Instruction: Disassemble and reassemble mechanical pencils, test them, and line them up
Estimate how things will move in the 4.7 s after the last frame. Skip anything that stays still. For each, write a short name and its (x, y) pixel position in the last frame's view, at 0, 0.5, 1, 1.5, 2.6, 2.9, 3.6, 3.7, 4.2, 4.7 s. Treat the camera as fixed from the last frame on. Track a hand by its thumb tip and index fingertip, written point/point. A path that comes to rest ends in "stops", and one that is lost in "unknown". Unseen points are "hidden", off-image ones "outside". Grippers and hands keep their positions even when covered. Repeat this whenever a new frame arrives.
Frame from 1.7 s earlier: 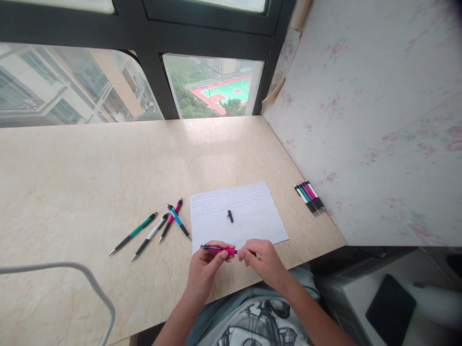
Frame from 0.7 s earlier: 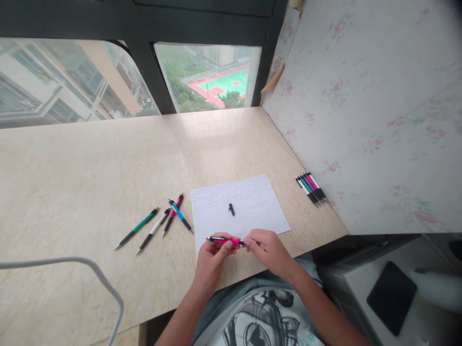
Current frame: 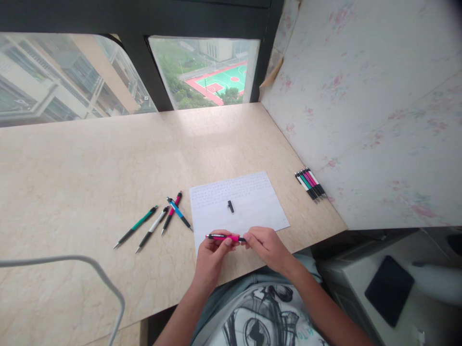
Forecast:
pink pen barrel with black clip: (223, 237) (223, 237) (219, 235) (215, 235) (214, 234) (216, 233) (212, 232) (212, 232) (215, 234) (210, 231)
black tapered pen tube: (243, 240) (243, 238) (246, 237) (253, 231) (232, 208) stops
thin dark pen refill: hidden hidden hidden (239, 232) (239, 231) (239, 233) (236, 230) (236, 230) (238, 234) (253, 213)
left hand: (231, 240)/(229, 236) (230, 238)/(229, 235) (226, 236)/(224, 234) (221, 235)/(219, 232) (220, 235)/(218, 232) (223, 233)/(221, 231) (217, 232)/(214, 230) (218, 232)/(215, 230) (222, 235)/(221, 232) (215, 232)/(213, 230)
right hand: (246, 238)/(244, 248) (246, 237)/(244, 246) (247, 239)/(242, 241) (259, 232)/(252, 231) (251, 214)/(249, 226) (248, 235)/(244, 236) (254, 219)/(250, 219) (248, 212)/(244, 212) (243, 228)/(238, 233) (263, 221)/(258, 219)

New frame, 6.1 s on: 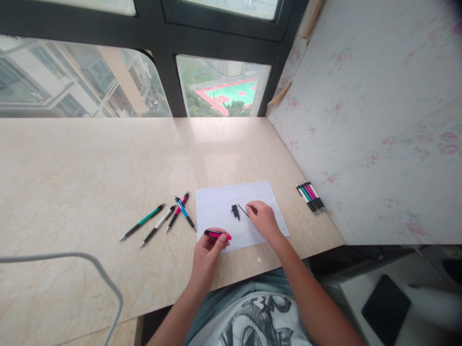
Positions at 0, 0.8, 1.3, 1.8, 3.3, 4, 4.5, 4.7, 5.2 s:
pink pen barrel with black clip: (218, 235) (222, 238) (252, 210) (256, 210) (254, 210) (228, 237) (229, 238) (232, 239) (226, 234)
left hand: (226, 236)/(225, 235) (228, 241)/(227, 239) (230, 242)/(230, 238) (232, 243)/(232, 238) (237, 247)/(241, 250) (232, 241)/(235, 237) (232, 242)/(234, 240) (235, 244)/(236, 239) (229, 238)/(229, 234)
right hand: (249, 207)/(247, 212) (232, 236)/(228, 243) (261, 218)/(258, 219) (263, 220)/(261, 216) (261, 217)/(261, 215) (237, 239)/(238, 251) (251, 209)/(245, 205) (248, 209)/(243, 208) (244, 231)/(245, 228)

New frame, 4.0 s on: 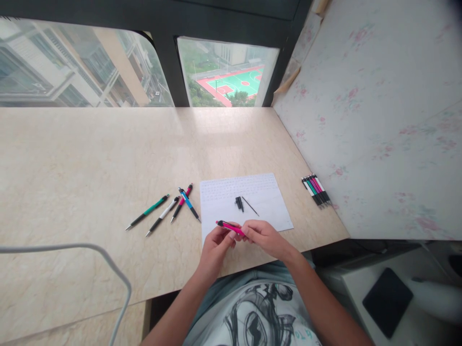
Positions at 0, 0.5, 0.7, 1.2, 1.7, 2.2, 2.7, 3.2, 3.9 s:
left hand: (235, 232)/(238, 228) (236, 233)/(238, 231) (239, 235)/(240, 230) (233, 230)/(233, 225) (230, 227)/(231, 223) stops
right hand: (241, 231)/(241, 242) (255, 201)/(248, 197) (251, 201)/(246, 200) (248, 223)/(249, 220) (242, 231)/(243, 231) (242, 229)/(241, 228) (239, 233)/(239, 235) (238, 234)/(239, 236) (258, 217)/(256, 211)

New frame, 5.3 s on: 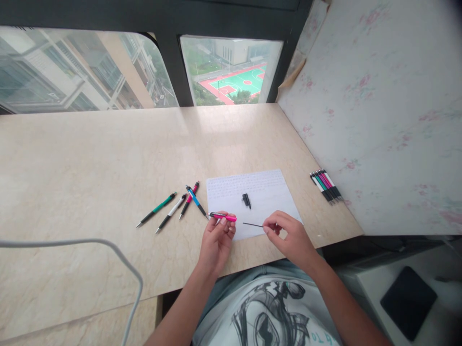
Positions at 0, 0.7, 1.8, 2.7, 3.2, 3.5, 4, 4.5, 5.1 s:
pink pen barrel with black clip: (223, 216) (222, 216) (234, 222) (227, 219) (226, 219) (224, 218) (218, 216) stops
thin dark pen refill: (255, 226) (254, 223) (253, 228) (247, 225) (246, 224) (244, 222) (239, 214) stops
left hand: (228, 220)/(226, 215) (226, 217)/(226, 215) (240, 225)/(238, 221) (230, 221)/(230, 219) (231, 220)/(230, 218) (229, 220)/(228, 218) (223, 217)/(221, 214) stops
right hand: (268, 228)/(266, 232) (267, 226)/(264, 230) (259, 226)/(254, 228) (259, 212)/(255, 211) (254, 205)/(247, 200) (257, 206)/(249, 202) (265, 215)/(260, 215) (262, 215)/(257, 216) (263, 218)/(258, 218)

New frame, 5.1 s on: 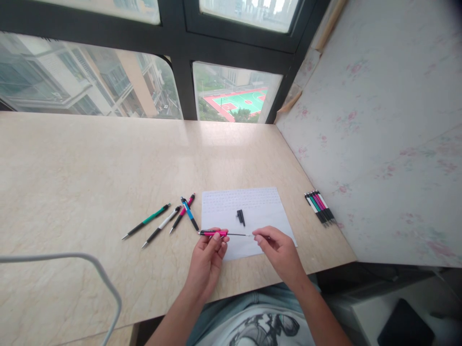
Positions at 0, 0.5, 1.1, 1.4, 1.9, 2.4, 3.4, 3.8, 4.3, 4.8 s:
pink pen barrel with black clip: (214, 233) (218, 235) (216, 234) (214, 233) (210, 231) (213, 233) (224, 239) (225, 242) (226, 241) (228, 247)
black tapered pen tube: (243, 217) (243, 217) (243, 217) (255, 220) (257, 235) (249, 237) (249, 242) (250, 246) (249, 248) (252, 252)
left hand: (220, 235)/(219, 231) (224, 237)/(222, 233) (222, 236)/(220, 233) (220, 235)/(218, 231) (216, 233)/(214, 229) (221, 235)/(218, 231) (230, 243)/(228, 237) (234, 245)/(231, 239) (234, 245)/(232, 240) (238, 249)/(235, 243)
right hand: (258, 237)/(253, 237) (252, 241)/(245, 235) (246, 225)/(247, 226) (262, 228)/(261, 231) (266, 238)/(263, 236) (261, 240)/(255, 238) (252, 246)/(249, 245) (258, 239)/(253, 255) (254, 246)/(253, 252) (258, 253)/(256, 254)

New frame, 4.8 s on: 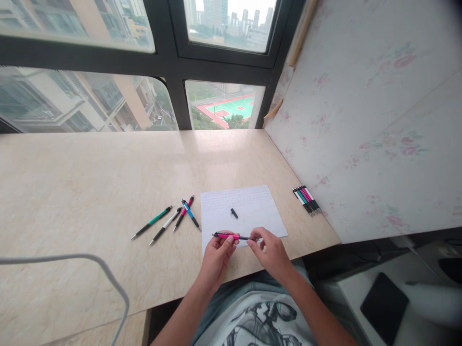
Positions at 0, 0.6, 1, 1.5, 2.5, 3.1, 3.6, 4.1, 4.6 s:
pink pen barrel with black clip: (226, 235) (228, 233) (226, 233) (226, 233) (221, 230) (218, 229) (217, 227) (226, 231) (220, 229)
black tapered pen tube: (246, 238) (247, 236) (246, 237) (244, 236) (241, 233) (239, 231) (236, 230) hidden hidden
black rubber pen grip: (235, 213) (235, 213) (235, 213) (235, 213) (235, 213) (243, 210) (257, 230) (244, 233) (240, 231)
left hand: (234, 236)/(232, 233) (234, 236)/(233, 233) (232, 235)/(231, 232) (233, 236)/(231, 233) (227, 232)/(226, 230) (224, 230)/(223, 228) (223, 229)/(222, 226) (233, 234)/(231, 230) (226, 231)/(225, 228)
right hand: (251, 239)/(250, 241) (250, 234)/(252, 247) (247, 239)/(248, 242) (247, 233)/(250, 248) (246, 218)/(247, 216) (248, 215)/(246, 214) (263, 233)/(260, 231) (248, 236)/(244, 234) (244, 218)/(240, 213)

